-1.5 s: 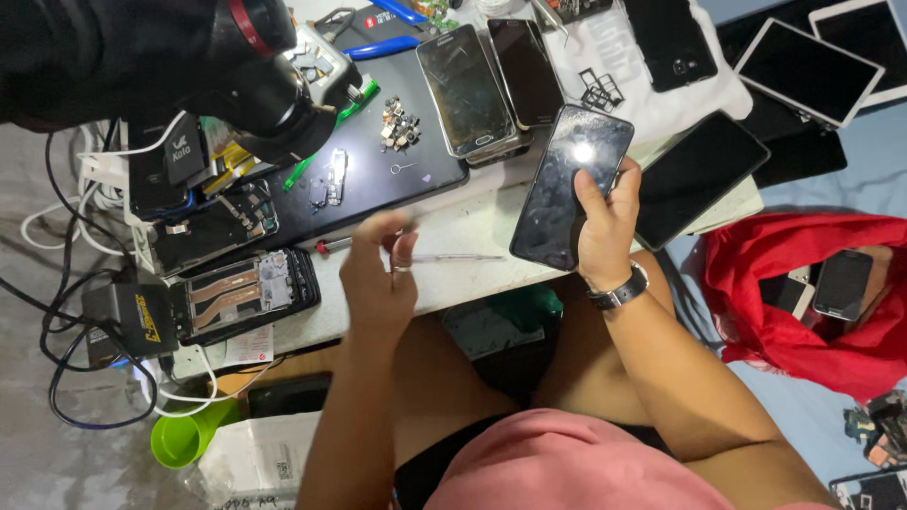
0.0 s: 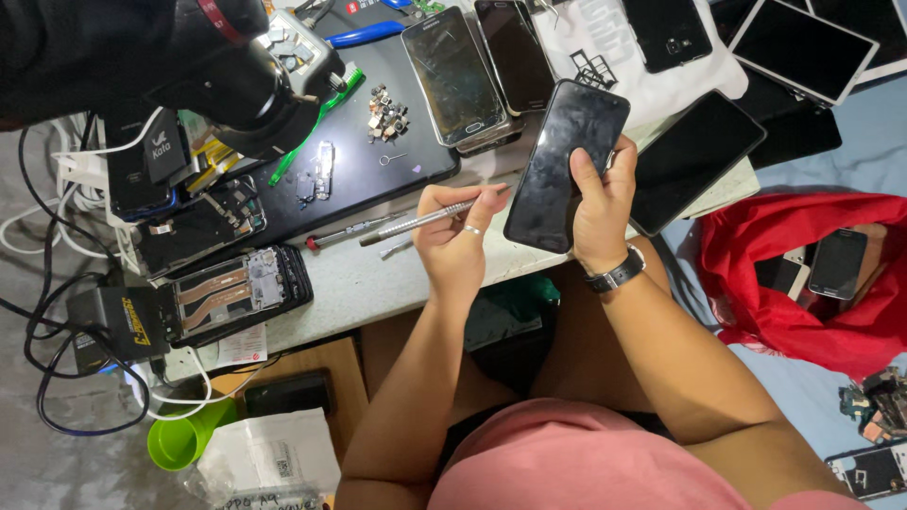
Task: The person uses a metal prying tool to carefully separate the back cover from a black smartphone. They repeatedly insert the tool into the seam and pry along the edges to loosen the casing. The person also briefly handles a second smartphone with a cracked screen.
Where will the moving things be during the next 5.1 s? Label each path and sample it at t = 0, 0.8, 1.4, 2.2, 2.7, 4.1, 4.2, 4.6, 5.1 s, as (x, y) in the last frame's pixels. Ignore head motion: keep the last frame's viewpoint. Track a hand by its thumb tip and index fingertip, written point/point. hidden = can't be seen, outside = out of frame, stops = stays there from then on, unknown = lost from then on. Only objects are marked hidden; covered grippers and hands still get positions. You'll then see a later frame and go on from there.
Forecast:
black smartphone with cracked screen: (567, 166) (568, 165) (570, 169) (569, 168) (571, 172) (581, 178) (581, 180) (581, 178) (572, 175)
metal prying tool: (434, 215) (456, 224) (474, 241) (448, 216) (457, 221) (496, 238) (496, 241) (492, 231) (466, 219)
left hand: (489, 196)/(477, 197) (506, 194)/(495, 198) (513, 191)/(498, 199) (509, 179)/(497, 190) (511, 184)/(498, 193) (535, 181)/(519, 194) (535, 184)/(519, 196) (532, 180)/(516, 191) (518, 176)/(504, 188)
right hand: (579, 152)/(593, 135) (578, 152)/(593, 133) (572, 157)/(593, 136) (570, 159)/(596, 137) (573, 160)/(598, 140) (577, 169)/(609, 147) (577, 172)/(609, 149) (575, 171)/(610, 147) (570, 165)/(603, 141)

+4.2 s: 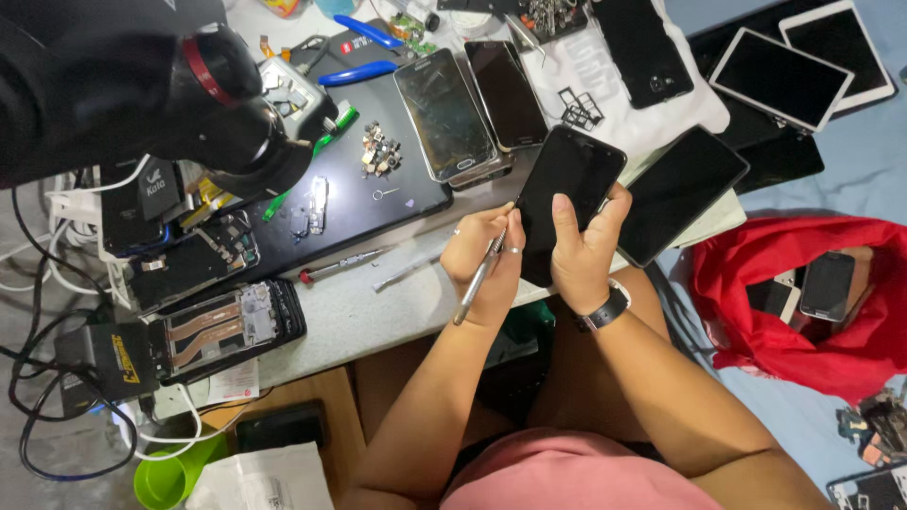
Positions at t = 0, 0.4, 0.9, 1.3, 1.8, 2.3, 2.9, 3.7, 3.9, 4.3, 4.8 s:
metal prying tool: (482, 271) (478, 260) (452, 249) (443, 236) (442, 246) (453, 257) (498, 279) (442, 238) (452, 252) (458, 273) (483, 305)
left hand: (519, 214)/(503, 226) (516, 211)/(500, 221) (502, 206)/(489, 218) (498, 201)/(486, 213) (493, 206)/(483, 214) (503, 213)/(489, 222) (520, 210)/(507, 224) (502, 205)/(488, 215) (505, 207)/(491, 218) (499, 225)/(486, 236) (503, 242)/(492, 255)

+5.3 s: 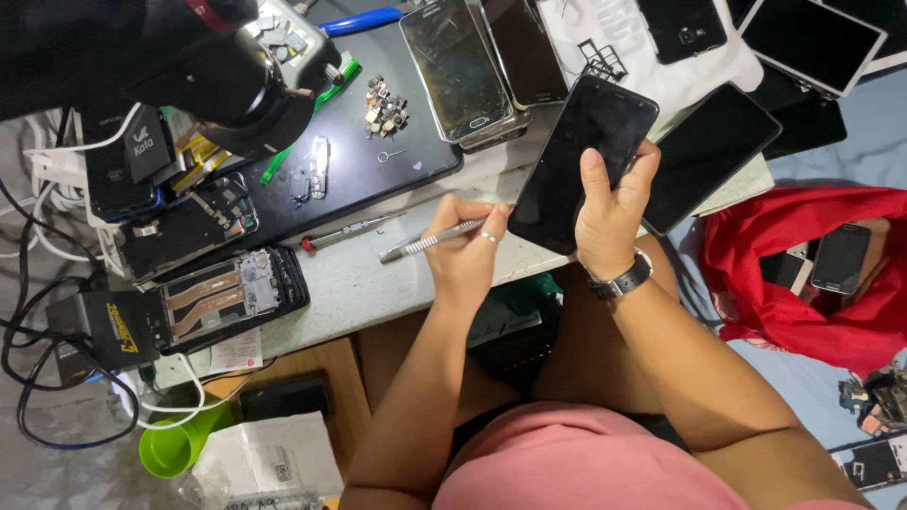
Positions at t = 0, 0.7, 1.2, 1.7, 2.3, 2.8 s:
black smartphone with cracked screen: (582, 166) (569, 169) (568, 167) (567, 168) (534, 209) (516, 210)
metal prying tool: (444, 235) (437, 203) (441, 196) (441, 185) (439, 203) (417, 215)
left hand: (504, 207)/(491, 215) (496, 210)/(479, 211) (503, 211)/(487, 209) (505, 207)/(494, 202) (474, 233)/(465, 216) (466, 228)/(455, 215)
right hand: (592, 153)/(616, 136) (574, 155)/(593, 130) (573, 150)/(588, 126) (580, 155)/(598, 134) (527, 212)/(579, 162) (481, 238)/(502, 188)

